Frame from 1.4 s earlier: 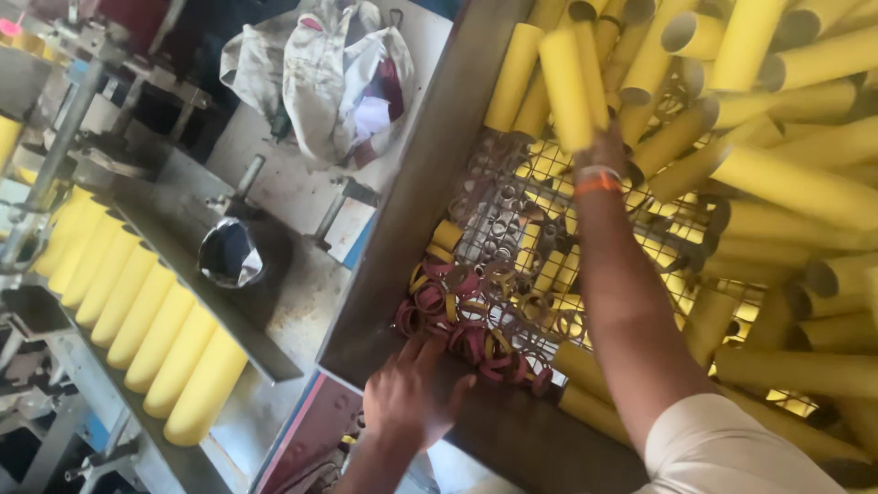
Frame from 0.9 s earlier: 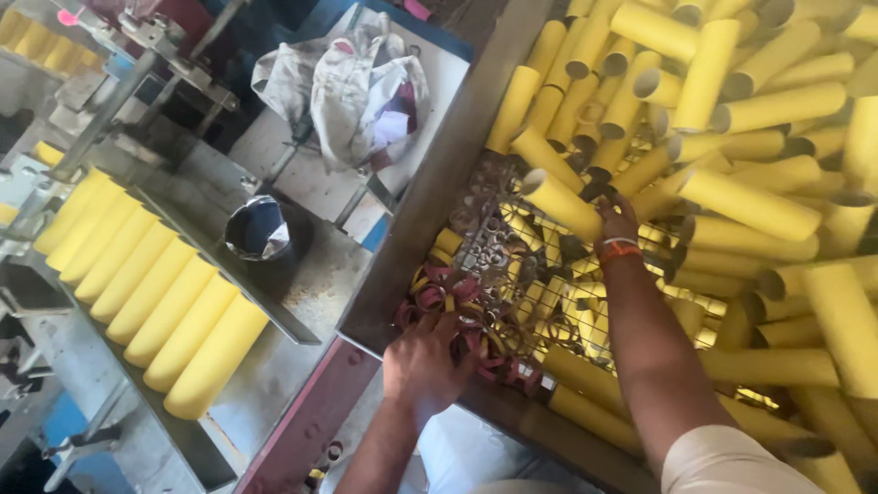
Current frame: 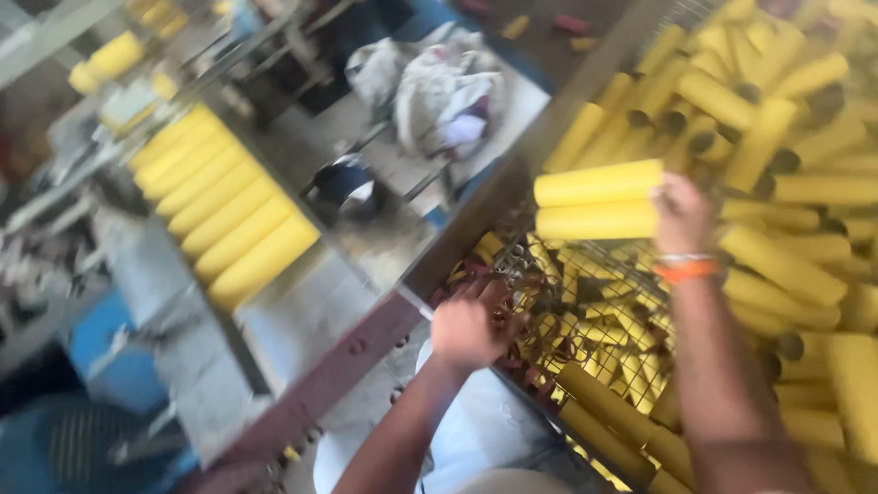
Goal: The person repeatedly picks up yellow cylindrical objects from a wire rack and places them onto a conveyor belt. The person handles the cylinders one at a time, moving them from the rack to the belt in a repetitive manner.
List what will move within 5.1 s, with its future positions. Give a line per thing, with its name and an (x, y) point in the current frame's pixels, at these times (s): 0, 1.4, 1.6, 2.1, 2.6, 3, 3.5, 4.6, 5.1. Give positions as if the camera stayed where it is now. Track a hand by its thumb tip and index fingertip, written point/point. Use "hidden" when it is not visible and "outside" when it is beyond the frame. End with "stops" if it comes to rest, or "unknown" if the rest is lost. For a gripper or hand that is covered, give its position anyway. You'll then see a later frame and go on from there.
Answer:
yellow cardboard tube: (597, 221) (220, 301) stops
yellow cardboard tube: (598, 182) (206, 271) stops
yellow cardboard tube: hidden hidden hidden (759, 328) (524, 231) (258, 276) (235, 293) (183, 248) (183, 248)
yellow cardboard tube: hidden hidden hidden hidden (549, 284) (287, 308) (266, 318) (219, 282) (219, 282)
left hand: (531, 315)/(511, 272) (501, 394)/(513, 351) (515, 363)/(517, 331) (516, 357)/(515, 320) (489, 433)/(479, 397) (283, 361)/(194, 312) (306, 344)/(253, 297) (521, 353)/(510, 317) (501, 390)/(488, 335)
right hand: (652, 189)/(657, 176) (653, 360)/(651, 334) (652, 324)/(648, 313) (681, 343)/(686, 338) (597, 240)/(591, 213) (258, 278)/(247, 271) (548, 272)/(549, 261) (541, 375)/(515, 365) (569, 331)/(556, 318)

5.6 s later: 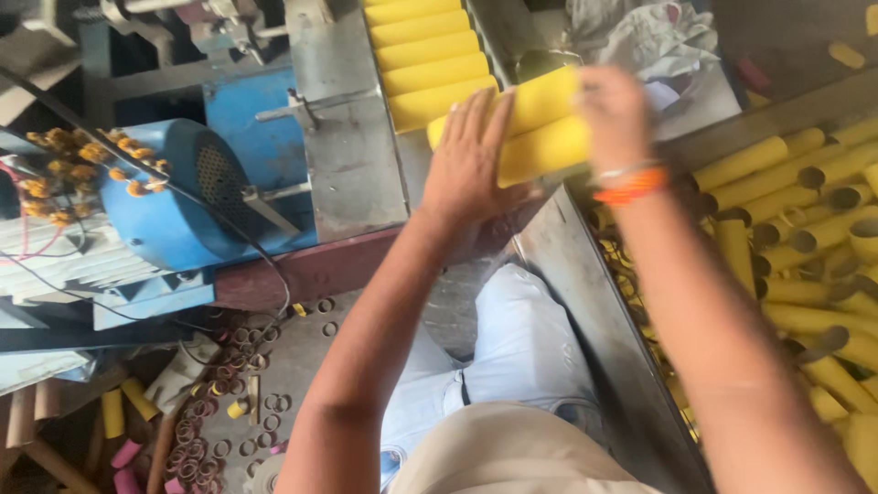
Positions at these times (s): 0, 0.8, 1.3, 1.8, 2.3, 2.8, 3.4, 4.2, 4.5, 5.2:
yellow cardboard tube: (508, 110) (440, 80) stops
yellow cardboard tube: (535, 151) (456, 120) stops
yellow cardboard tube: hidden hidden hidden hidden (721, 138) (470, 147) (439, 104) stops
yellow cardboard tube: hidden hidden hidden hidden (713, 200) (486, 179) (447, 134) stops
yellow cardboard tube: hidden hidden hidden hidden hidden hidden (753, 270) (753, 270) (776, 246) (525, 140)
yellow cardboard tube: hidden hidden hidden hidden hidden hidden (713, 300) (699, 327) (794, 286) (537, 185)
left hand: (532, 190)/(506, 91) (640, 251)/(652, 178) (691, 289)/(698, 255) (683, 278)/(681, 247) (603, 233)/(578, 177) (480, 208)/(459, 135) (683, 269)/(677, 260) (686, 305)/(674, 278) (685, 291)/(679, 276) (540, 243)/(505, 179)
right hand: (575, 103)/(574, 78) (709, 359)/(711, 345) (656, 340)/(640, 326) (614, 367)/(597, 362) (821, 186)/(845, 144) (539, 144)/(542, 139) (701, 370)/(704, 358) (683, 352)/(692, 332) (829, 282)/(836, 272) (598, 140)/(603, 112)

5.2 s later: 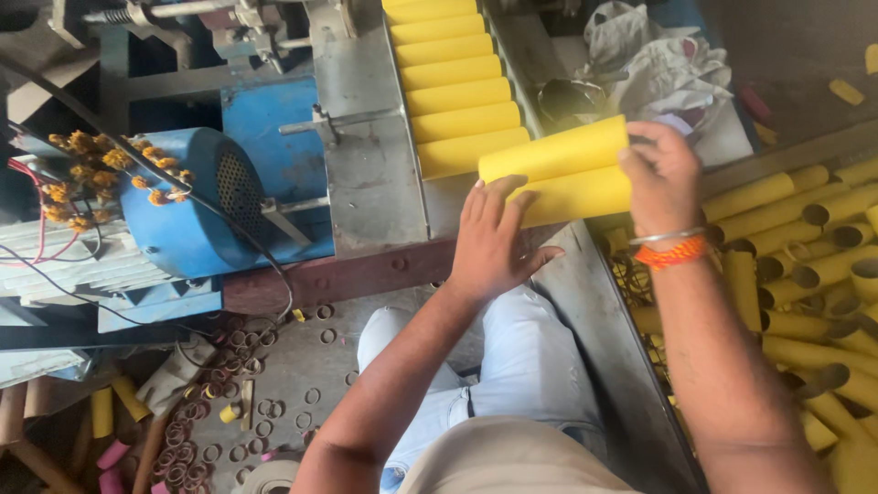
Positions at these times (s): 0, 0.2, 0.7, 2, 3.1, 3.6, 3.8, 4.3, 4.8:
yellow cardboard tube: (553, 151) (505, 141) (477, 151) (450, 74) stops
yellow cardboard tube: (565, 196) (511, 184) (495, 182) (457, 101) stops
yellow cardboard tube: hidden hidden hidden (724, 305) hidden (537, 128) (480, 150) (460, 99) (460, 99)
yellow cardboard tube: hidden hidden hidden hidden hidden (552, 174) (492, 182) (465, 136) (465, 136)
left hand: (559, 251)/(532, 187) (550, 216)/(512, 124) (528, 214)/(518, 136) (668, 308)/(672, 276) (675, 297)/(670, 270) (558, 207)/(537, 108) (483, 210)/(471, 128) (636, 275)/(646, 206) (667, 319)/(684, 292)
right hand: (621, 156)/(628, 130) (562, 136)/(564, 117) (697, 260)/(701, 252) (681, 330)/(686, 327) (649, 293)/(636, 279) (602, 130)/(607, 106) (526, 146)/(525, 132) (696, 372)/(704, 368) (679, 367)/(735, 359)

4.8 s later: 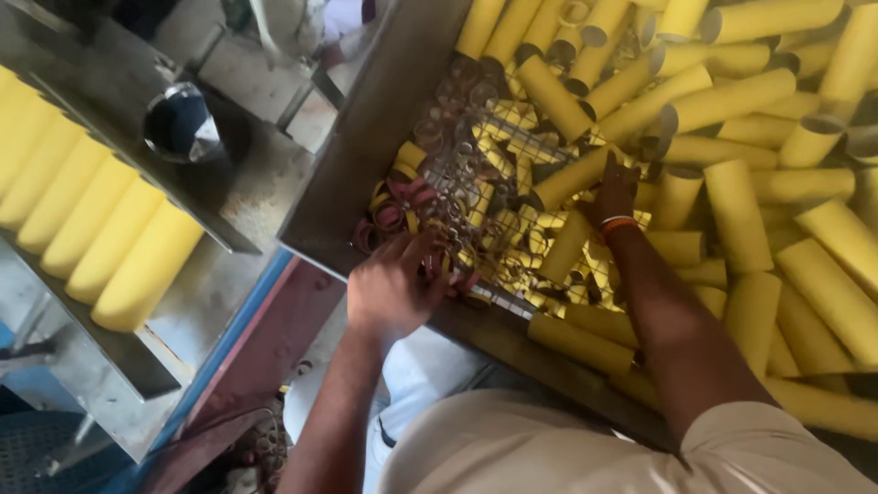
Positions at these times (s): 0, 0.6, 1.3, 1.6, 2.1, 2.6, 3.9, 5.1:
yellow cardboard tube: (573, 178) (551, 213) (305, 127) (142, 252) (155, 275) (94, 240) stops
yellow cardboard tube: (567, 244) (573, 267) (281, 256) (158, 324) (178, 308) (119, 266) stops
yellow cardboard tube: hidden hidden hidden hidden hidden hidden (427, 121) (111, 241)
yellow cardboard tube: hidden hidden hidden hidden hidden hidden (444, 204) (131, 279)
left hand: (443, 273)/(437, 236) (459, 289)/(439, 244) (328, 333)/(285, 291) (230, 306)/(95, 281) (275, 278)/(184, 227) (478, 282)/(470, 238) (397, 349)/(365, 302) (425, 273)/(386, 207)
right hand: (576, 202)/(614, 153) (584, 201)/(597, 162) (402, 128)/(384, 46) (184, 208)/(131, 179) (465, 159)/(469, 154) (599, 236)/(607, 236) (526, 115)/(506, 85) (534, 225)/(534, 195)

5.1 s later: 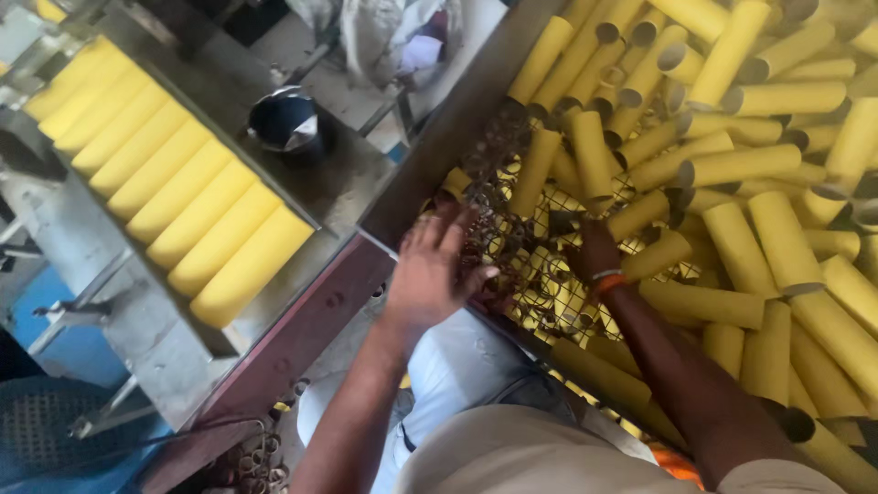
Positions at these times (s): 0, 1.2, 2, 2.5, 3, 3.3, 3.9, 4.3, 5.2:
yellow cardboard tube: hidden (564, 217) (229, 226) (229, 237) (196, 212) stops
yellow cardboard tube: hidden hidden (266, 264) (257, 263) (222, 238) stops
yellow cardboard tube: hidden hidden hidden hidden (602, 146) (602, 146) (592, 140) (520, 133) (247, 241)
yellow cardboard tube: hidden hidden hidden hidden (656, 155) (649, 158) (581, 178) (533, 201) (275, 271)
left hand: (493, 269)/(468, 205) (511, 264)/(497, 225) (317, 286)/(219, 256) (314, 272)/(240, 219) (532, 271)/(517, 222) (531, 276)/(519, 241) (533, 279)/(517, 236) (496, 309)/(486, 270) (302, 293)/(225, 237)
right hand: (566, 251)/(569, 224) (569, 157)/(559, 149) (293, 168)/(277, 147) (486, 184)/(485, 176) (629, 214)/(642, 177) (625, 211)/(640, 202) (604, 168)/(603, 163) (619, 137)/(621, 118) (400, 199)/(384, 193)

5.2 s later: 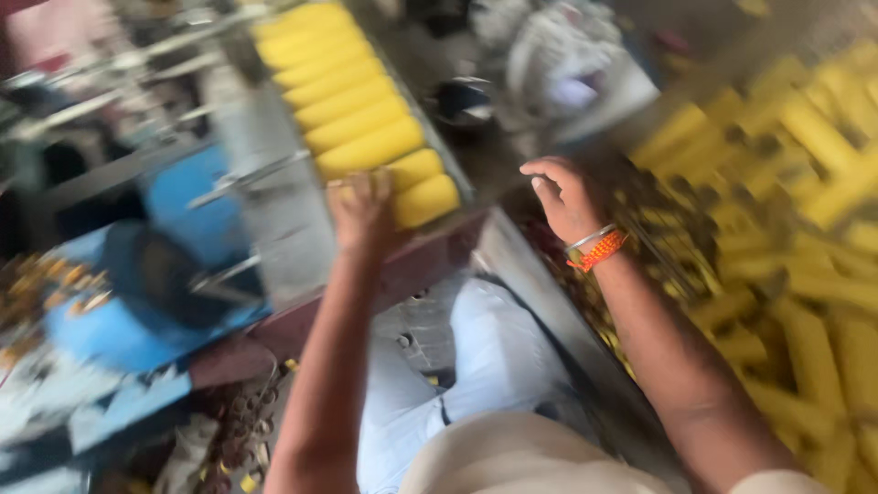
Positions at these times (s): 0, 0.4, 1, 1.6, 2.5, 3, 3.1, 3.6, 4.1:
yellow cardboard tube: (395, 174) (359, 136) stops
yellow cardboard tube: (412, 204) (372, 169) stops
yellow cardboard tube: hidden (691, 306) (691, 306) (629, 310) (409, 163) (385, 171) (368, 160) stops
yellow cardboard tube: hidden (707, 338) (707, 338) (646, 349) (425, 205) (406, 199) (380, 191) stops
left hand: (413, 236)/(381, 164) (606, 292)/(612, 230) (617, 316)/(616, 279) (616, 317)/(607, 290) (472, 241)/(425, 180) (428, 235)/(388, 161) (470, 221)/(448, 149) (597, 310)/(595, 279) (590, 310)/(599, 270)
right hand: (536, 184)/(525, 175) (616, 353)/(613, 335) (721, 314)/(748, 280) (662, 323)/(669, 316) (481, 144)/(473, 119) (542, 201)/(540, 196) (555, 252)/(552, 245) (676, 335)/(674, 316) (688, 338)/(731, 335)

